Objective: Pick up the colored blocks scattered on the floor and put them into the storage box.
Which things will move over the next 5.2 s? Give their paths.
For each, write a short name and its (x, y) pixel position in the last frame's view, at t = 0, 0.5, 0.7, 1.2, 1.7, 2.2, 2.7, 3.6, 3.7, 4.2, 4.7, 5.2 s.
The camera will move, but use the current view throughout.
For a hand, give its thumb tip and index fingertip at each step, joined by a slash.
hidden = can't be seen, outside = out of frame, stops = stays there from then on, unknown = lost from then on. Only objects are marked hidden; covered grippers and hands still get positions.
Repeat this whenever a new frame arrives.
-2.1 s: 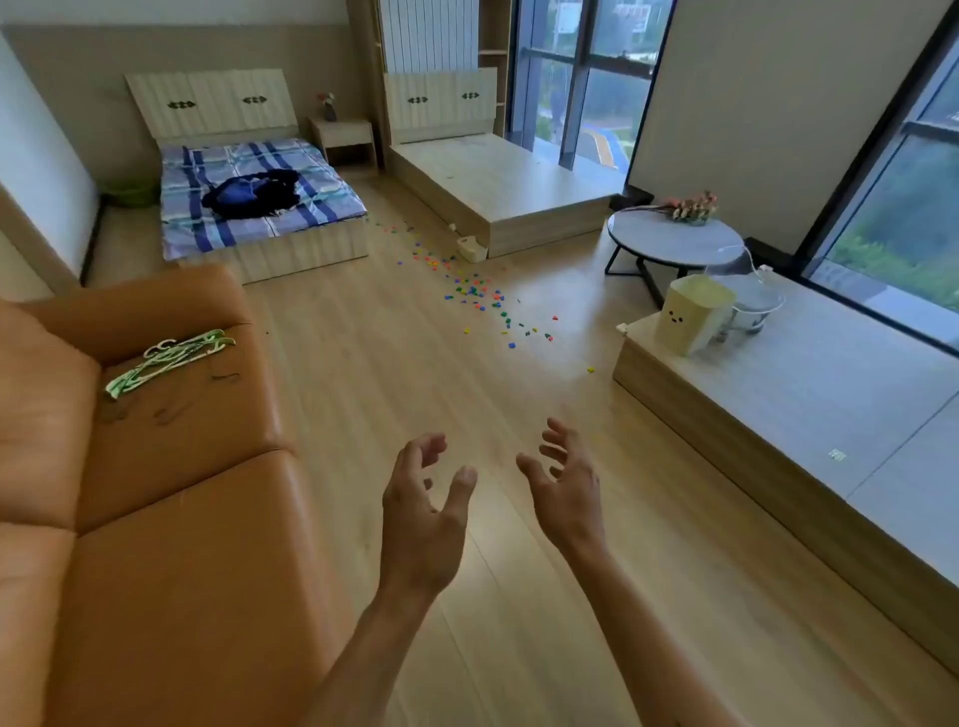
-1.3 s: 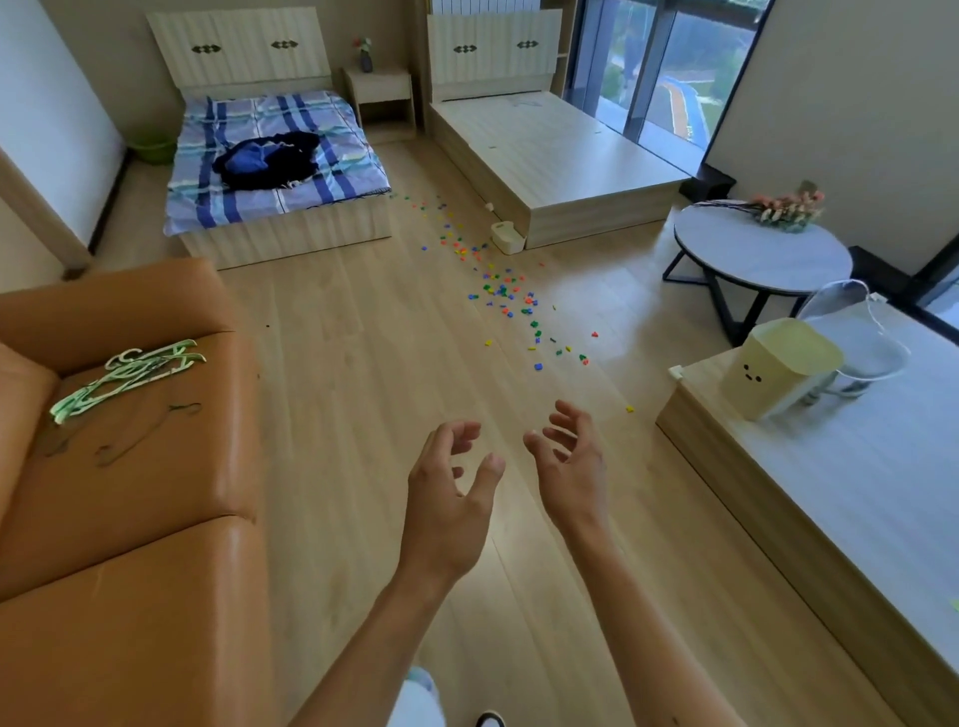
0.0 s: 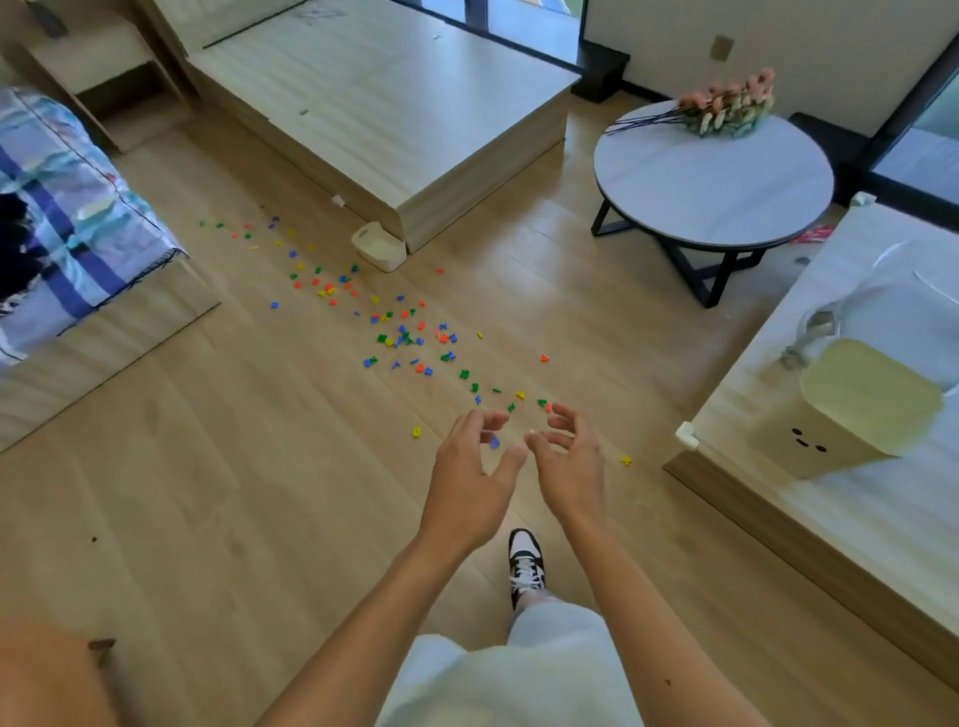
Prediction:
yellow plastic plus sign: (626, 462) (626, 462) (626, 462) (626, 462) (626, 462) (606, 433) (549, 405) (552, 375) (547, 361) (541, 354) (526, 364) (495, 384)
orange plastic cross sign: (548, 408) (548, 408) (548, 408) (548, 408) (548, 408) (548, 408) hidden hidden hidden hidden (526, 367) hidden
green plastic V-shaped sign: (541, 402) (541, 402) (541, 402) (541, 402) (541, 402) (541, 402) (541, 402) (537, 396) (528, 393) (509, 396) (509, 384) (492, 390)
orange plastic V-shaped sign: (544, 358) (544, 358) (544, 358) (544, 358) (544, 358) (544, 358) (544, 358) (544, 358) (544, 358) (544, 358) (511, 373) (511, 373)
left hand: (522, 439)/(512, 417) (498, 312)/(496, 301) (499, 315)/(500, 306) (527, 388)/(529, 382) (545, 417)/(547, 411) (533, 400)/(538, 394) (523, 395)/(528, 393) (538, 395)/(540, 390) (529, 393)/(531, 388) (509, 398)/(510, 394) (508, 383)/(513, 385) (498, 375)/(499, 382)
right hand: (530, 430)/(551, 403) (515, 336)/(535, 323) (521, 338)/(541, 329) (580, 423)/(592, 420) (617, 458)/(628, 453) (601, 434)/(607, 430) (545, 405)/(548, 404) (551, 377)/(552, 375) (546, 364)/(547, 361) (540, 358)/(543, 355) (526, 369)/(528, 366) (503, 386)/(507, 384)

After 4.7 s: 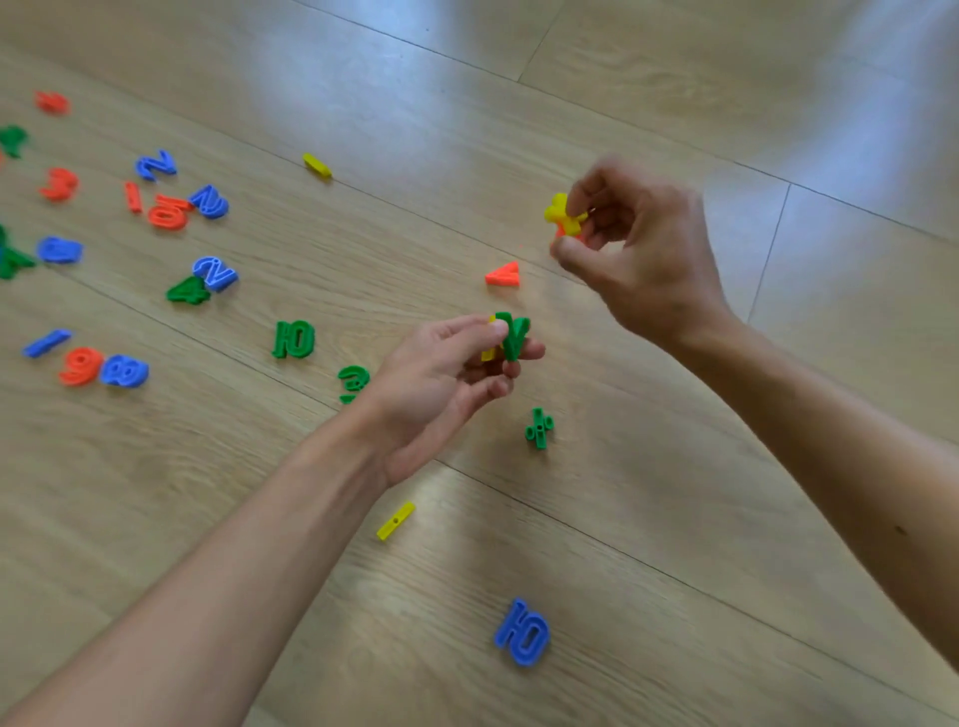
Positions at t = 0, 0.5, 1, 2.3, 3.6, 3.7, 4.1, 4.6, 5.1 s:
yellow plastic plus sign: (563, 214) (441, 359) hidden hidden (229, 601) (173, 614) hidden hidden hidden
yellow plastic V-shaped sign: (489, 348) hidden hidden hidden (263, 615) (198, 627) hidden hidden hidden
green plastic V-shaped sign: (512, 334) (435, 392) hidden hidden (232, 648) (158, 668) hidden hidden hidden
orange plastic V-shaped sign: (503, 276) (503, 276) (465, 320) (377, 438) (271, 567) (228, 601) (81, 721) hidden hidden
green plastic division sign: (539, 429) (539, 429) (522, 403) hidden hidden hidden hidden hidden hidden
green plastic bar: (454, 370) (454, 370) (454, 370) (505, 651) (444, 515) hidden hidden hidden hidden
blue plastic number 10: (523, 633) (523, 633) (523, 633) hidden hidden (425, 512) (382, 492) hidden hidden
blue plastic division sign: (383, 435) (383, 435) (383, 435) (387, 437) (256, 543) (208, 561) hidden hidden hidden
yellow plastic bar: (396, 520) (396, 520) (396, 520) (396, 520) (396, 520) (396, 520) (344, 487) (334, 363) (302, 334)
yellow plastic number 0: (112, 716) (112, 716) (112, 716) (112, 716) (112, 716) (112, 716) (112, 716) (139, 688) hidden
left hand: (502, 331)/(526, 335) (441, 304)/(459, 342) (476, 318)/(456, 289) (374, 442)/(370, 409) (267, 507)/(295, 560) (225, 527)/(242, 572) (89, 715)/(91, 679) (114, 723)/(135, 674) (160, 695)/(150, 656)
right hand: (563, 239)/(571, 222) (494, 362)/(506, 340) (510, 405)/(500, 379) (517, 655)/(528, 656) (382, 494)/(416, 536) (363, 527)/(390, 517) (332, 501)/(352, 488) (325, 367)/(346, 358) (305, 342)/(312, 335)

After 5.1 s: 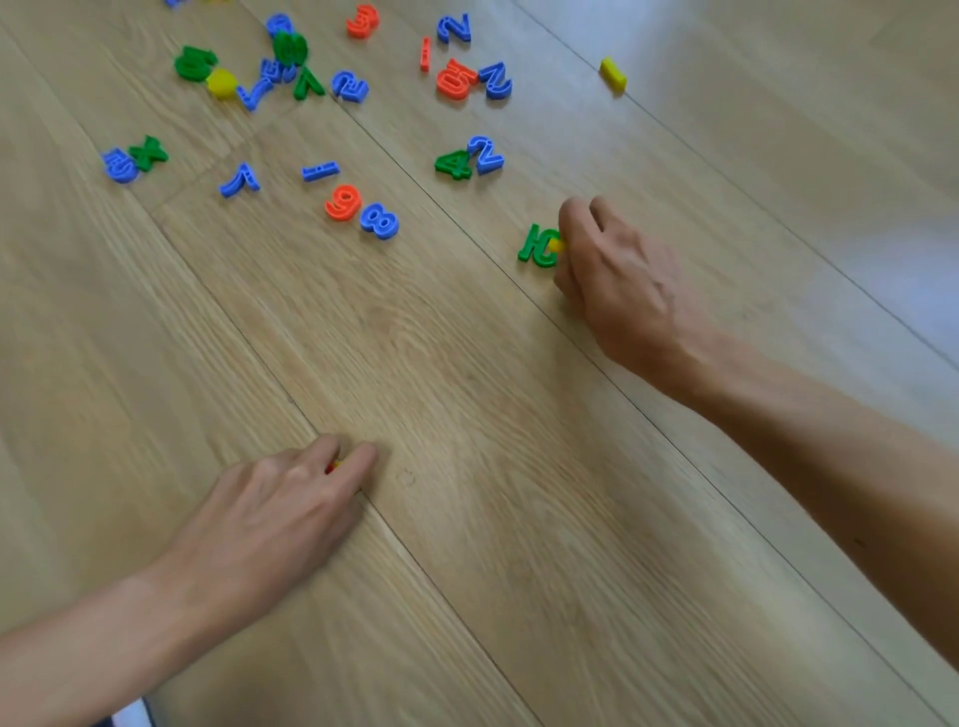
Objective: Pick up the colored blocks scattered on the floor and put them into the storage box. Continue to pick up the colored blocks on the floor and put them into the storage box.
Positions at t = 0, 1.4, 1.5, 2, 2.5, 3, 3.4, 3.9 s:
orange plastic V-shaped sign: hidden (372, 229) (358, 174) outside outside outside outside outside
blue plastic number 10: hidden (509, 198) (493, 148) hidden hidden hidden hidden outside
yellow plastic bar: (556, 244) (501, 186) (482, 146) outside outside hidden hidden hidden
green plastic number 10: (539, 246) (512, 180) (496, 136) outside outside outside outside outside
left hand: (336, 518)/(346, 483) (375, 211)/(373, 223) (359, 153)/(358, 167) outside outside outside outside outside
right hand: (563, 253)/(572, 248) (486, 186)/(484, 177) (468, 141)/(460, 139) outside outside outside outside outside

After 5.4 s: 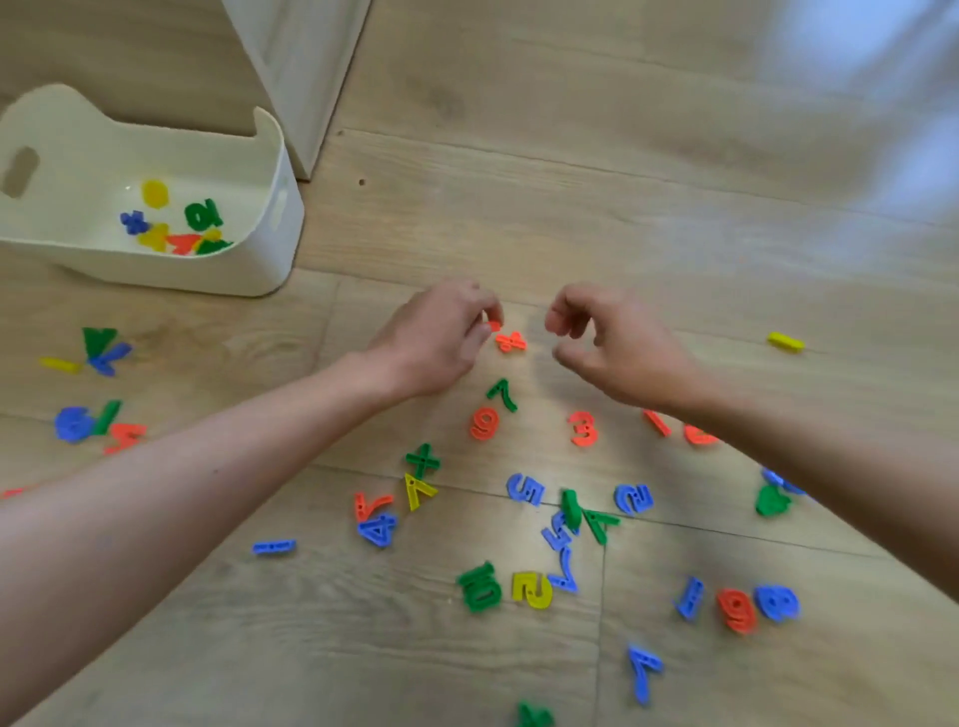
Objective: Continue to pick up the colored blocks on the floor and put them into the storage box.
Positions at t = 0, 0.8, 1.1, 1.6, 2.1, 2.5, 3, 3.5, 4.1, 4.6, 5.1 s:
orange plastic bar: (494, 324) (424, 368) (425, 368) (433, 480) hidden hidden hidden hidden hidden hidden hidden
orange plastic cross sign: (511, 342) (506, 386) (508, 386) (497, 422) (519, 424) (538, 425) (502, 454) hidden hidden hidden hidden
green plastic number 7: (502, 394) (494, 393) (499, 409) (506, 437) (495, 428) (541, 442) (502, 472) (495, 512) hidden hidden hidden
orange plastic number 9: (484, 424) (484, 424) (484, 424) (481, 430) (479, 421) (521, 434) (479, 460) (464, 497) hidden hidden hidden
blue plastic number 4: hidden hidden hidden hidden hidden hidden (467, 487) (498, 495) hidden hidden hidden
yellow plastic number 7: (418, 490) (418, 490) (418, 490) hidden hidden hidden (456, 485) (483, 489) hidden hidden hidden
green plastic number 10: (479, 586) (479, 586) (479, 586) (479, 586) (479, 586) (479, 586) (479, 586) (479, 586) (490, 581) (498, 577) (494, 533)
yellow plastic number 5: (532, 589) (532, 589) (532, 589) (532, 589) (532, 589) (532, 589) (532, 589) (532, 589) (532, 589) (531, 568) (534, 521)
bunch of blue and green plastic numbers: (574, 532) (574, 532) (574, 532) (574, 532) (574, 532) (574, 532) (574, 532) (574, 532) (574, 532) (552, 536) (560, 524)
left hand: (483, 326)/(496, 326) (422, 375)/(423, 365) (430, 380)/(433, 370) (427, 489)/(436, 475) (429, 486)/(431, 457) (435, 481)/(432, 461) (473, 437)/(509, 443) (490, 437)/(509, 489) (512, 611)/(479, 577) (513, 585)/(493, 548) (520, 552)/(492, 517)
right hand: (567, 348)/(556, 335) (499, 398)/(494, 389) (514, 392)/(500, 385) (477, 449)/(485, 428) (479, 432)/(468, 411) (518, 446)/(507, 425) (474, 487)/(462, 458) (541, 486)/(549, 435) (530, 646)/(531, 520) (533, 580)/(540, 556) (524, 543)/(525, 507)

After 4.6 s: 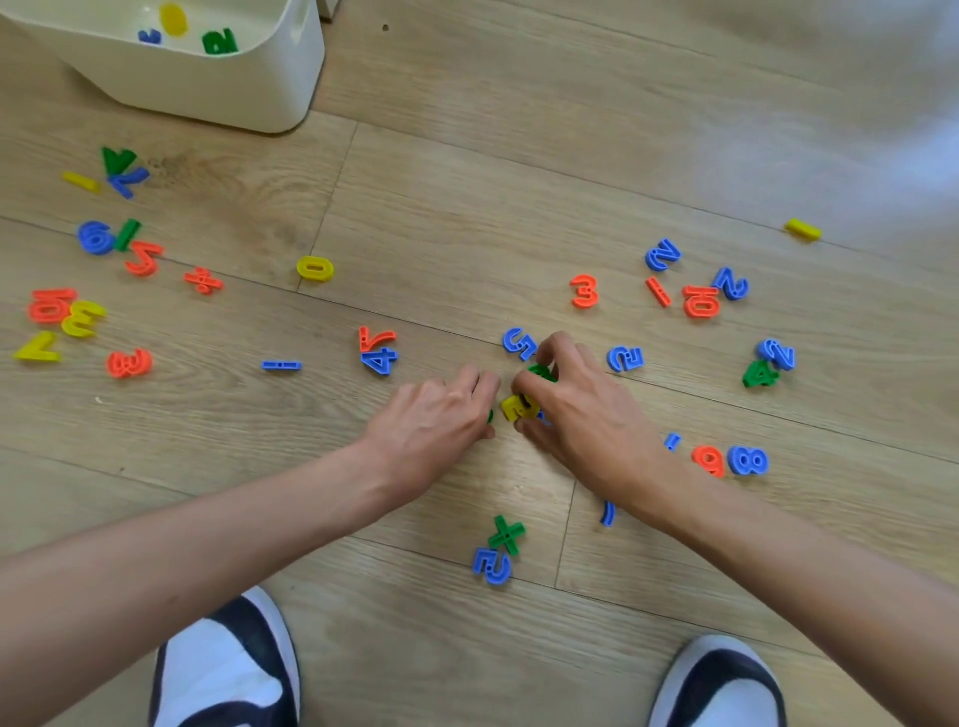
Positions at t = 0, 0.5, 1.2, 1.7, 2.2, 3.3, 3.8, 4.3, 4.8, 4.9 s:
green plastic number 10: (489, 415) (488, 366) outside (160, 22) hidden hidden hidden hidden hidden hidden
yellow plastic number 5: (520, 406) (527, 353) outside outside hidden hidden hidden hidden hidden hidden
bunch of blue and green plastic numbers: (542, 382) (550, 361) outside (231, 29) hidden hidden hidden hidden hidden hidden
yellow plastic bar: (803, 229) (803, 229) (803, 229) (803, 229) (803, 229) (803, 229) (732, 276) (735, 307) (729, 317) (731, 317)
blue plastic number 2: (662, 255) (662, 255) (662, 255) (662, 255) (662, 255) (662, 255) (669, 274) (660, 304) (665, 308) (667, 310)
left hand: (502, 420)/(486, 386) (511, 376)/(488, 348) outside outside outside (671, 255)/(696, 232) (666, 265)/(689, 254) (655, 286)/(684, 278) stops
right hand: (521, 417)/(530, 397) (515, 371)/(520, 342) outside outside outside (822, 248)/(812, 218) (741, 285)/(732, 261) (701, 311)/(703, 280) (700, 317)/(700, 288) (700, 314)/(703, 291)

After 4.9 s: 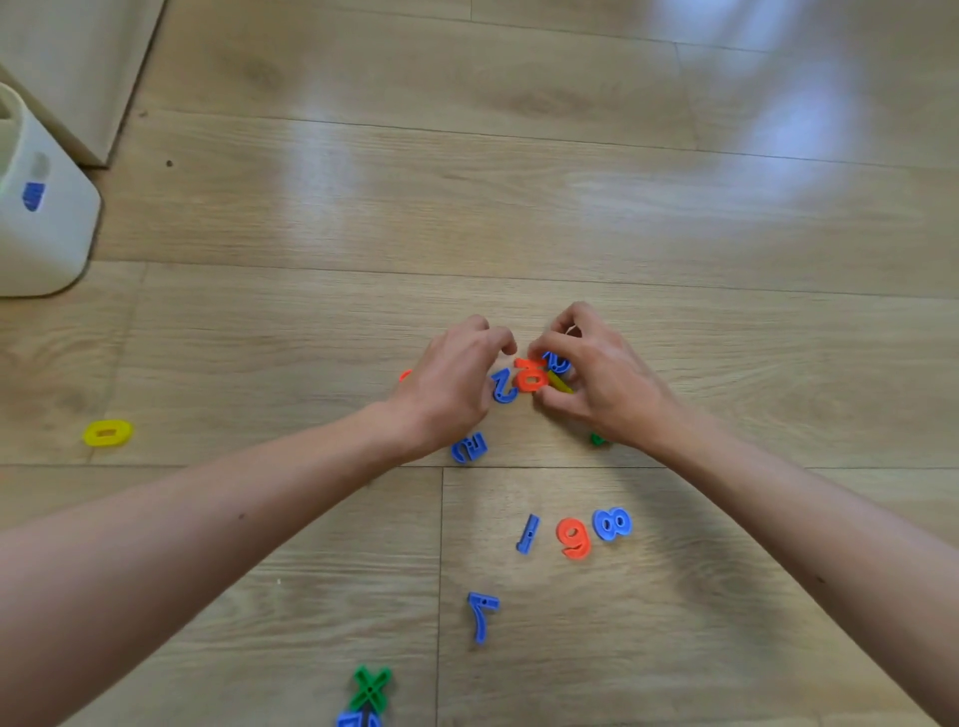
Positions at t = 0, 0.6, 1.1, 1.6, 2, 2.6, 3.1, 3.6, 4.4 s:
yellow plastic bar: (559, 382) (575, 397) (581, 421) (587, 446) (592, 467) stops
blue plastic number 2: (503, 385) (510, 387) (501, 369) (470, 404) hidden hidden hidden hidden hidden
orange plastic bar: hidden hidden (489, 412) (448, 427) (420, 378) (477, 431) hidden hidden (519, 474)
orange plastic number 10: (529, 375) (537, 402) (525, 418) (527, 422) (576, 370) (572, 365) (623, 422) (629, 439) (648, 507)
blue plastic number 2: (556, 361) (566, 381) (554, 380) (554, 380) (554, 380) (555, 369) (611, 408) (612, 427) (636, 489)
green plastic number 4: (598, 439) (598, 439) (598, 439) (598, 439) (598, 439) (598, 439) (598, 439) (598, 433) (625, 460)
blue plastic number 5: (469, 447) (469, 447) (469, 447) (469, 447) (469, 447) hidden hidden (460, 431) (501, 480)
left hand: (486, 370)/(510, 346) (498, 383)/(518, 374) (498, 394)/(500, 377) (468, 384)/(478, 396) (443, 359)/(420, 362) (502, 445)/(477, 418) (483, 466)/(480, 442) (464, 473)/(459, 446) (525, 497)/(537, 492)
right hand: (530, 386)/(530, 361) (564, 397)/(548, 383) (529, 410)/(511, 385) (520, 447)/(513, 407) (566, 381)/(562, 332) (566, 381)/(557, 357) (610, 444)/(602, 400) (602, 439)/(595, 414) (627, 472)/(612, 450)

